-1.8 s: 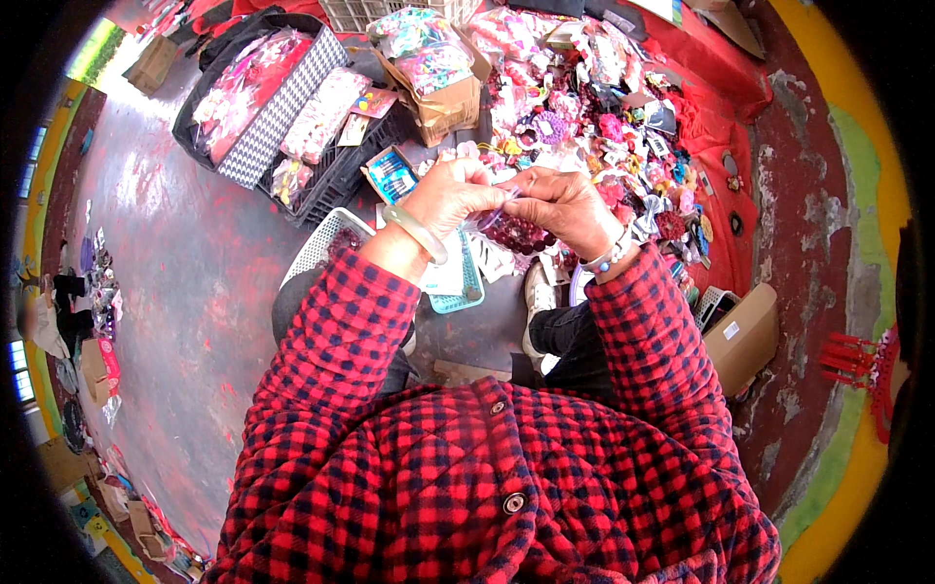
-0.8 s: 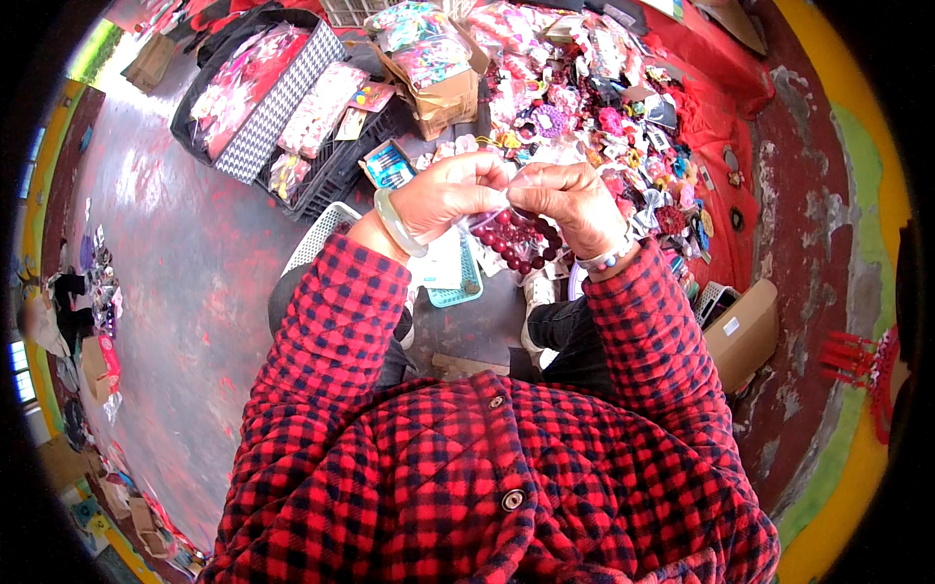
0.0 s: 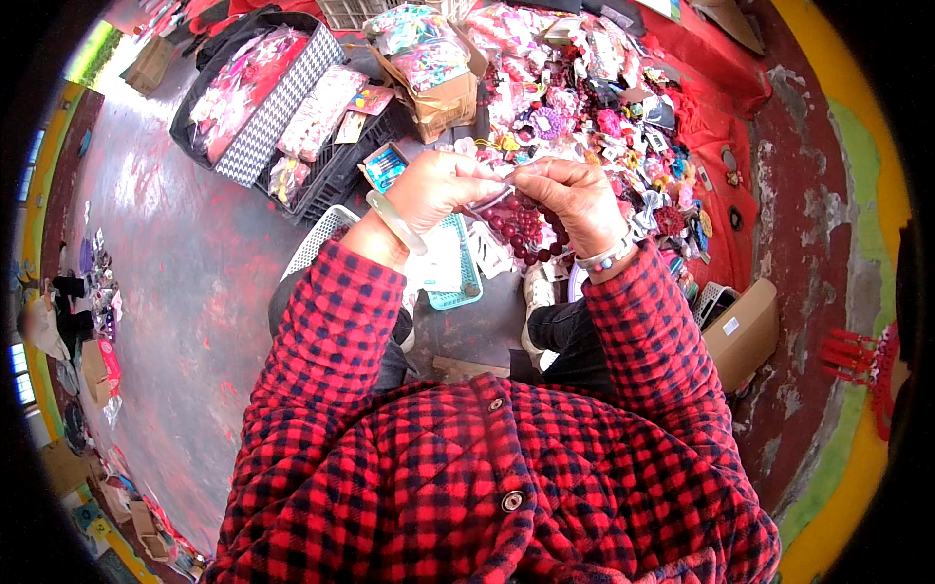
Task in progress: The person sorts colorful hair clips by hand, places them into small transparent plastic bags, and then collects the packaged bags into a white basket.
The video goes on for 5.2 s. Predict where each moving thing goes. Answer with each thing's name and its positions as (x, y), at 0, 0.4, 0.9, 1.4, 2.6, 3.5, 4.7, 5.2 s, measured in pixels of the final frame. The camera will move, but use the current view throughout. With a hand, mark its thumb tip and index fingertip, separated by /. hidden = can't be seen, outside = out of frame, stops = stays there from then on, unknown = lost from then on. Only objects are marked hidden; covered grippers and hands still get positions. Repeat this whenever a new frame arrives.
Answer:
clear zip bag with dark red bead bracelet: (522, 223) (527, 217) (525, 201) (513, 203) (500, 217) (501, 207) stops
left hand: (493, 187)/(501, 186) (503, 177)/(511, 180) (503, 169)/(511, 164) (497, 172)/(501, 166) (488, 171)/(491, 171) (477, 160)/(486, 161) (490, 163)/(497, 164) (496, 181)/(499, 177)
right hand: (522, 184)/(516, 180) (529, 173)/(525, 173) (539, 160)/(535, 155) (523, 168)/(518, 163) (532, 177)/(524, 173) (544, 153)/(521, 157) (510, 191)/(503, 175) (513, 200)/(508, 189)

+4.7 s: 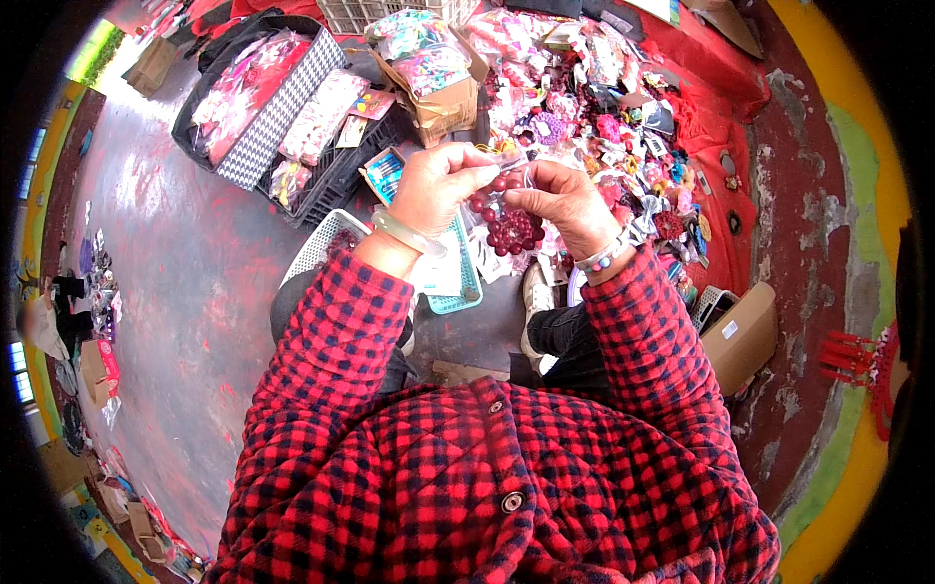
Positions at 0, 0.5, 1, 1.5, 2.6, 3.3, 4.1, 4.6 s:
clear zip bag with dark red bead bracelet: (504, 206) (506, 212) (515, 219) (514, 203) (515, 196) (531, 221) (522, 221) (522, 208)
left hand: (491, 168)/(498, 169) (497, 186)/(499, 182) (498, 181)/(493, 181) (492, 168)/(493, 170) (498, 170)/(502, 167) (502, 185)/(512, 188) (504, 184)/(505, 188) (499, 166)/(509, 161)
right hand: (511, 196)/(503, 180) (513, 205)/(508, 194) (513, 211)/(511, 201) (525, 191)/(518, 176) (527, 179)/(524, 161) (537, 175)/(522, 166) (526, 178)/(524, 175) (548, 155)/(541, 159)

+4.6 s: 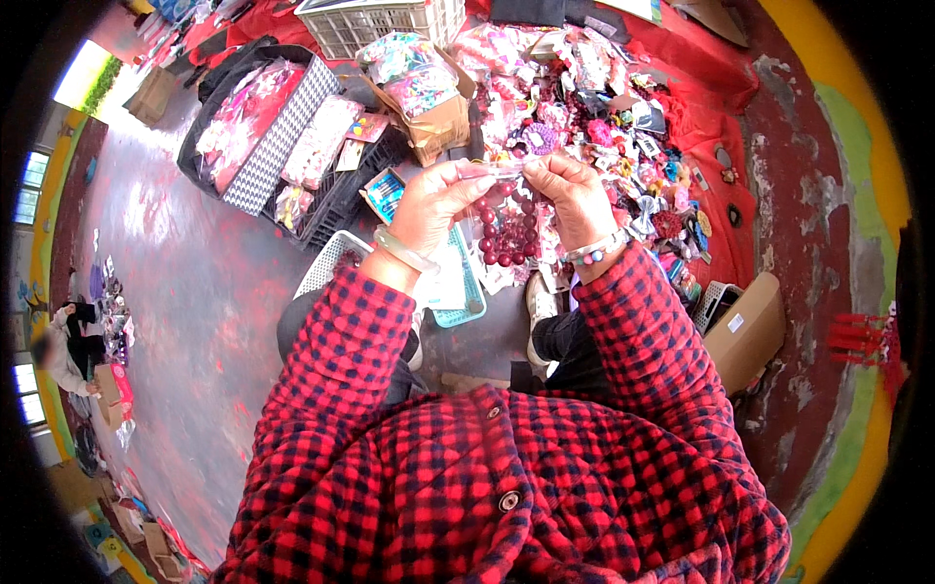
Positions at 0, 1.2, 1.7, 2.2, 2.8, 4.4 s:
clear zip bag with dark red bead bracelet: (508, 218) (510, 215) (508, 218) (498, 221) (507, 197) (501, 201)
left hand: (482, 179)/(493, 173) (499, 179)/(503, 178) (491, 173)/(498, 176) (497, 176)/(503, 175) (509, 195)/(509, 193) (500, 199)/(504, 195)
right hand: (529, 164)/(523, 169) (515, 181)/(514, 177) (528, 175)/(526, 177) (515, 180)/(515, 186) (543, 152)/(541, 158) (532, 158)/(526, 166)

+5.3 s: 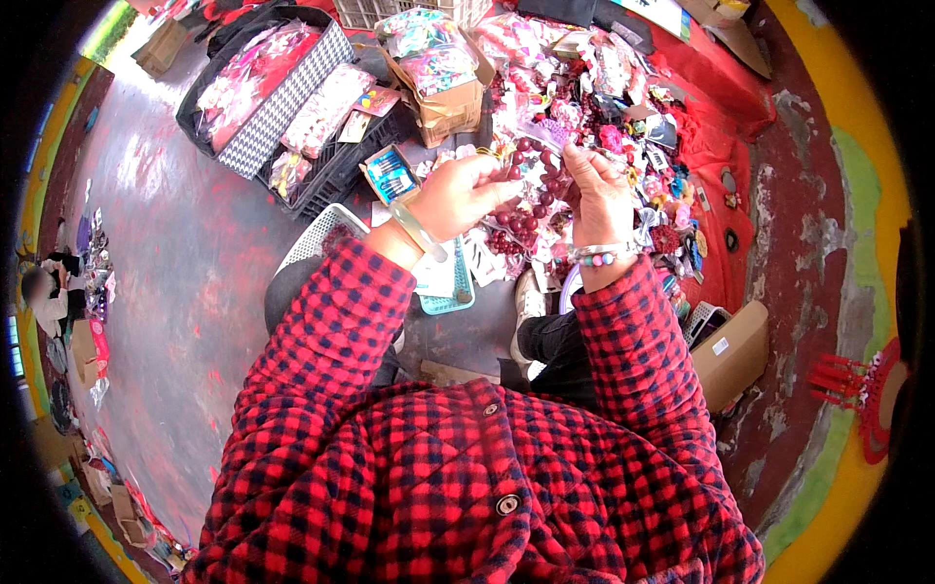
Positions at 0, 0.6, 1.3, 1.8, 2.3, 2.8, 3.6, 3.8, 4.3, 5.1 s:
clear zip bag with dark red bead bracelet: (535, 181) (525, 208) (515, 182) (511, 176) (513, 181) (504, 151) (501, 169) (506, 174) (511, 165) (517, 196)
left hand: (513, 184)/(518, 185) (503, 165)/(514, 166) (505, 160)/(511, 151) (507, 170)/(512, 151) (504, 173)/(510, 159) (483, 143)/(486, 144) (494, 157)/(488, 158) (498, 162)/(495, 158) (487, 155)/(494, 149) (506, 176)/(512, 165)
right hand: (570, 152)/(563, 153) (548, 159)/(542, 157) (542, 160)/(530, 159) (527, 168)/(522, 167) (529, 180)/(526, 173) (544, 163)/(539, 163) (539, 168)/(539, 164) (541, 168)/(541, 165) (550, 163)/(548, 162) (538, 175)/(535, 171)

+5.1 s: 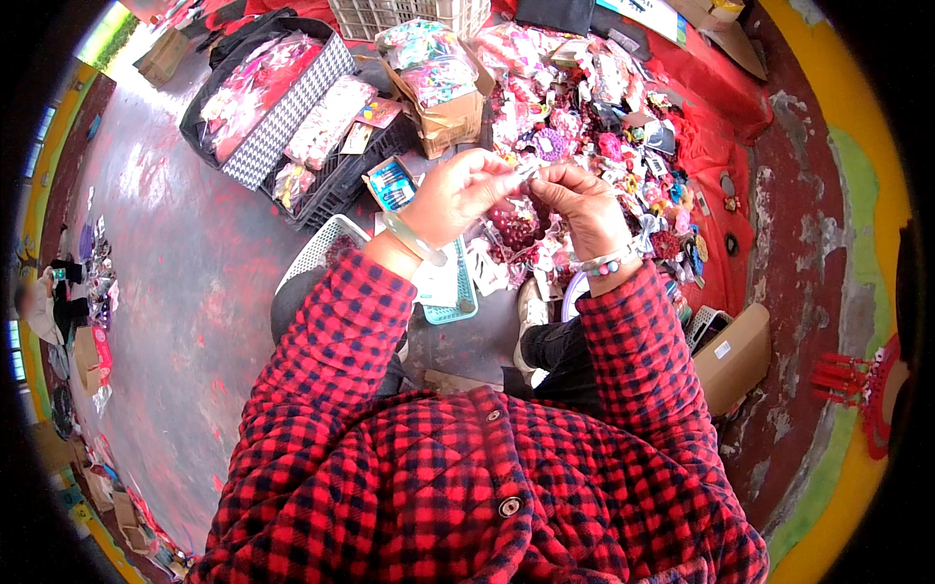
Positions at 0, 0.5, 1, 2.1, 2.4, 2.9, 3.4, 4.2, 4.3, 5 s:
clear zip bag with dark red bead bracelet: (517, 206) (517, 220) (515, 232) (490, 192) (480, 157) (486, 157) (512, 185) (498, 231) (496, 228) (478, 257)
left hand: (507, 186)/(512, 176) (503, 185)/(514, 189) (507, 191)/(510, 193) (496, 202)/(508, 179) (490, 212)/(515, 192) (491, 216)/(517, 192) (500, 203)/(511, 181) (505, 203)/(507, 190) (506, 208)/(508, 193) (501, 256)/(505, 237)
right hand: (537, 185)/(534, 181) (535, 192)/(533, 188) (525, 194)/(519, 187) (543, 203)/(554, 184) (562, 198)/(532, 216) (542, 203)/(532, 216) (558, 180)/(546, 214) (528, 200)/(525, 193) (529, 200)/(525, 195) (523, 251)/(520, 253)

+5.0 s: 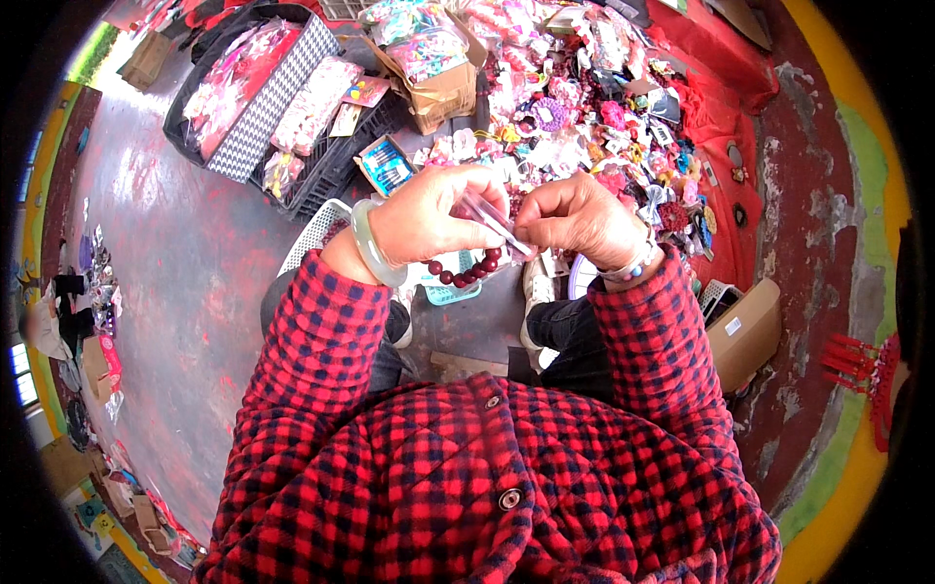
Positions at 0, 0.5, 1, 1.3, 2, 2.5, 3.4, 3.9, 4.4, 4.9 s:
clear zip bag with dark red bead bracelet: (475, 244) (487, 219) (492, 220) (490, 224) (499, 209) (501, 214) (505, 207) (512, 195) (511, 199) (524, 206)
left hand: (499, 243)/(503, 221) (501, 186)/(505, 177) (507, 183)/(510, 176) (506, 179)/(506, 178) (498, 164)/(511, 159) (505, 174)/(509, 170) (505, 162)/(509, 163) (480, 135)/(508, 142) (501, 164)/(510, 161) (506, 155)/(517, 158)
right hand: (524, 236)/(521, 238) (520, 196)/(520, 190) (528, 192)/(529, 183) (517, 195)/(521, 186) (537, 172)/(536, 172) (529, 176)/(528, 174) (527, 176)/(529, 174) (549, 152)/(540, 146) (532, 160)/(522, 153) (539, 154)/(529, 154)

